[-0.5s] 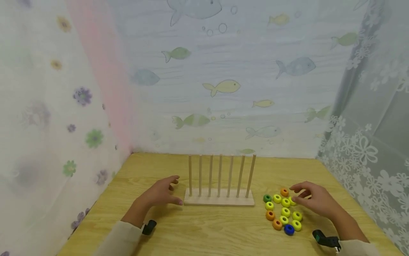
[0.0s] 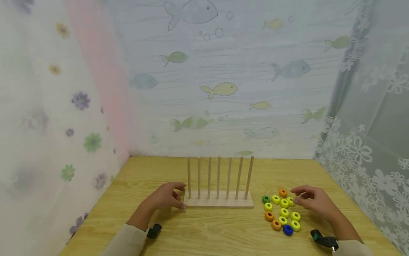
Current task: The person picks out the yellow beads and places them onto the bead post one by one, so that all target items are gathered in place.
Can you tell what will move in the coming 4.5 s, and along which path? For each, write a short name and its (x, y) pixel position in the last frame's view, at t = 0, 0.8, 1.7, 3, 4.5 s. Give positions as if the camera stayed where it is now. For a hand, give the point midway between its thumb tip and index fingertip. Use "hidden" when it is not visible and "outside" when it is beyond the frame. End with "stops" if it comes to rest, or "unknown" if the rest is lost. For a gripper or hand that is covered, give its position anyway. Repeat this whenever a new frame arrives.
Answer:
yellow bead: (291, 201) (291, 201) (290, 201) (289, 198) (270, 167)
right hand: (290, 194) (291, 199) (289, 201) (288, 197) (268, 168)

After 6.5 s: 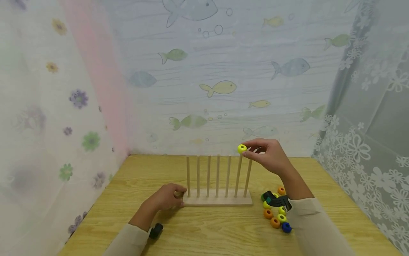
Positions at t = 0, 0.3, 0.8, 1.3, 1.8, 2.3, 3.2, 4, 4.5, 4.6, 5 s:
yellow bead: (242, 149) (237, 148) (228, 149) (216, 148) (205, 151) (199, 151) (190, 152) (188, 154) (188, 156) stops
right hand: (241, 150) (235, 150) (225, 150) (213, 149) (203, 152) (197, 153) (188, 154) (186, 155) (186, 157) stops

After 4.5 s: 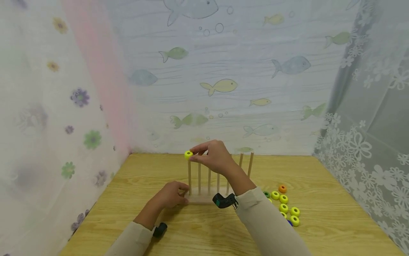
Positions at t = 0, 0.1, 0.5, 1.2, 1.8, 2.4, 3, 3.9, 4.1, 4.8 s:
yellow bead: (189, 154) (189, 154) (188, 157) (188, 158) (190, 193) stops
right hand: (187, 156) (187, 156) (188, 158) (189, 159) (191, 155) (200, 152) (222, 154) (251, 167) (256, 168) (266, 179)

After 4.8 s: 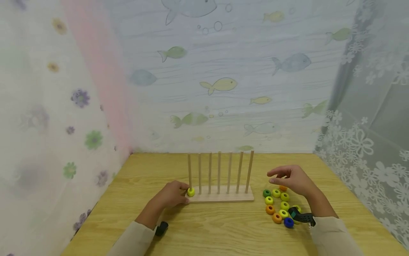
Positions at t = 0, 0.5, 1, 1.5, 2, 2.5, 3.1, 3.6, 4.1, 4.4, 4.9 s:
yellow bead: (276, 193) (276, 193) (276, 193) (276, 193) (275, 191) (274, 188) (273, 184) (272, 181) (269, 178) (267, 175) (262, 164)
right hand: (267, 177) (271, 186) (273, 190) (273, 191) (272, 190) (272, 187) (271, 184) (270, 180) (266, 178) (265, 175) (259, 165)

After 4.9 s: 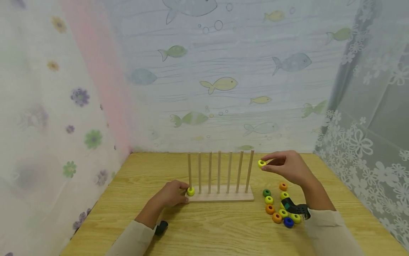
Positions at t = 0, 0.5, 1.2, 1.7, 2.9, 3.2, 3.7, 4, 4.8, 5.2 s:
yellow bead: (262, 164) (259, 157) (255, 149) (241, 143) (211, 142) (203, 144) (199, 147) (196, 147) (191, 149) (191, 149)
right hand: (259, 165) (258, 157) (254, 150) (240, 145) (209, 144) (201, 146) (197, 148) (195, 148) (189, 149) (189, 149)

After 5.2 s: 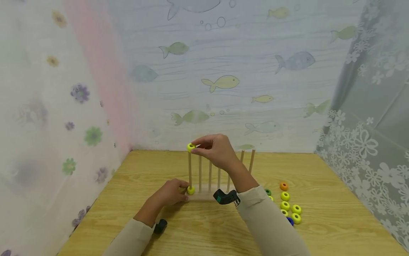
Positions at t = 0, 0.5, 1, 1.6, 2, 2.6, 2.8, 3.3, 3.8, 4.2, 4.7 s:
yellow bead: (191, 147) (190, 152) (189, 153) (188, 154) (189, 155) (189, 156) (189, 156) (190, 189) stops
right hand: (190, 148) (186, 154) (186, 155) (185, 156) (185, 157) (185, 158) (185, 158) (186, 158) (185, 159) (190, 156) (201, 156)

